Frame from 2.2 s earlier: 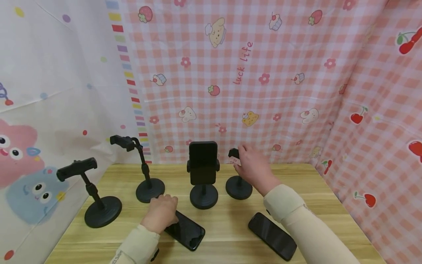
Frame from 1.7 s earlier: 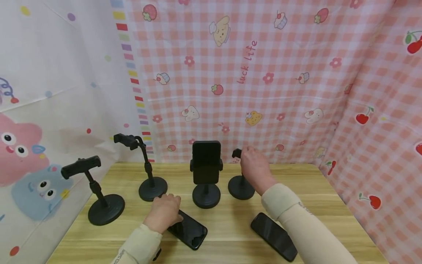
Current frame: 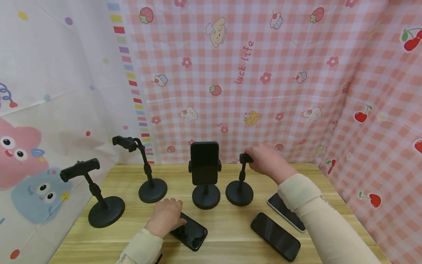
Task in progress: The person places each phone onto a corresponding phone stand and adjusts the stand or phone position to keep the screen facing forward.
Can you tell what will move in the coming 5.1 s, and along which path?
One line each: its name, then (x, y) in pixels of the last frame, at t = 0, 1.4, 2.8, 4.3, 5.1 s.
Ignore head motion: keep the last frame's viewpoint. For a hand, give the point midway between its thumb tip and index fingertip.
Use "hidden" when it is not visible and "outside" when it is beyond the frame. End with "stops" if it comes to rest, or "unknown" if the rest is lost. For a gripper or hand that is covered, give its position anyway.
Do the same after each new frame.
left hand: (182, 213) (183, 213) (188, 213) (190, 215) (190, 216)
right hand: (247, 161) (248, 157) (263, 168) (275, 226) (277, 238)

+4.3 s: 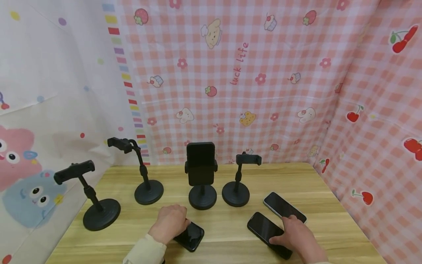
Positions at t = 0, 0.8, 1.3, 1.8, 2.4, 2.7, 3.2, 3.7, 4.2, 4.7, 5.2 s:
black smartphone: (271, 235) (270, 234) hidden hidden (269, 233) (269, 233) (270, 233) (270, 233) (270, 233) (270, 224) (268, 214)
left hand: (186, 216) (187, 217) (186, 218) (187, 218) (190, 221) (193, 222) (196, 223) (199, 223) (203, 224) (207, 224) (210, 225)
right hand: (271, 225) (273, 237) unknown

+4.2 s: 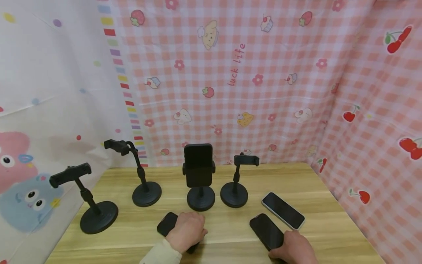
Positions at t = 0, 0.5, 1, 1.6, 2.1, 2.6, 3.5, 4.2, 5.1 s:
black smartphone: (268, 234) (268, 224) (266, 215) (268, 206) (270, 201) (269, 196) (263, 186) (263, 180) (256, 170)
left hand: (202, 225) (205, 225) (208, 227) (212, 225) (218, 218) (226, 208) (236, 191) (238, 173) (240, 161)
right hand: (272, 245) (271, 237) (268, 225) (268, 216) (268, 208) (266, 203) (260, 194) (259, 189) (250, 179)

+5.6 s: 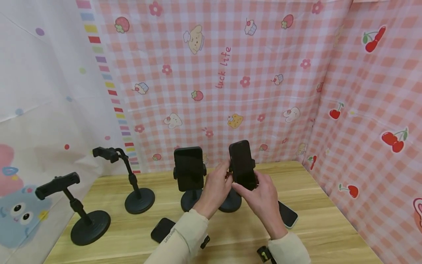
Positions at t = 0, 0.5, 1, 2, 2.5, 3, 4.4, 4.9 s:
left hand: (232, 167) (234, 168) (234, 168) (233, 168) (231, 166) (234, 161) (227, 159) (229, 163)
right hand: (239, 175) (239, 173) (241, 172) (242, 171) (240, 172) (241, 172) (241, 160) (242, 161)

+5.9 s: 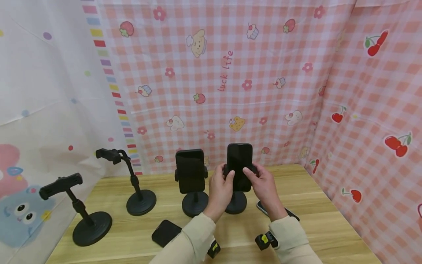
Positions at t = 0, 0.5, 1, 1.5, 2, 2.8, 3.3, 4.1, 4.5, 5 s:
left hand: (230, 165) (229, 165) (228, 165) (228, 166) (227, 165) (228, 166) (227, 166) (225, 175) (225, 181) (224, 187)
right hand: (242, 164) (241, 164) (240, 166) (239, 166) (238, 165) (239, 165) (238, 166) (242, 171) (247, 177) (252, 189)

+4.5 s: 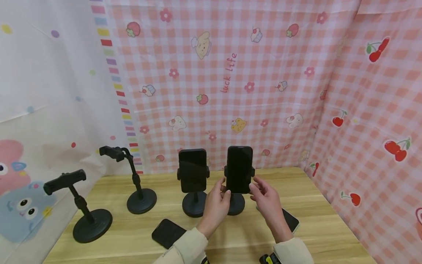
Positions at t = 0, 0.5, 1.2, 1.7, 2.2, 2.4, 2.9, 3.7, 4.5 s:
left hand: (226, 181) (225, 187) (226, 212) (215, 226) (204, 232) (198, 235) (186, 234) (161, 225) (146, 216)
right hand: (248, 178) (252, 190) (255, 200) (253, 214) (252, 229) (252, 234) (254, 242) (252, 249) (251, 249)

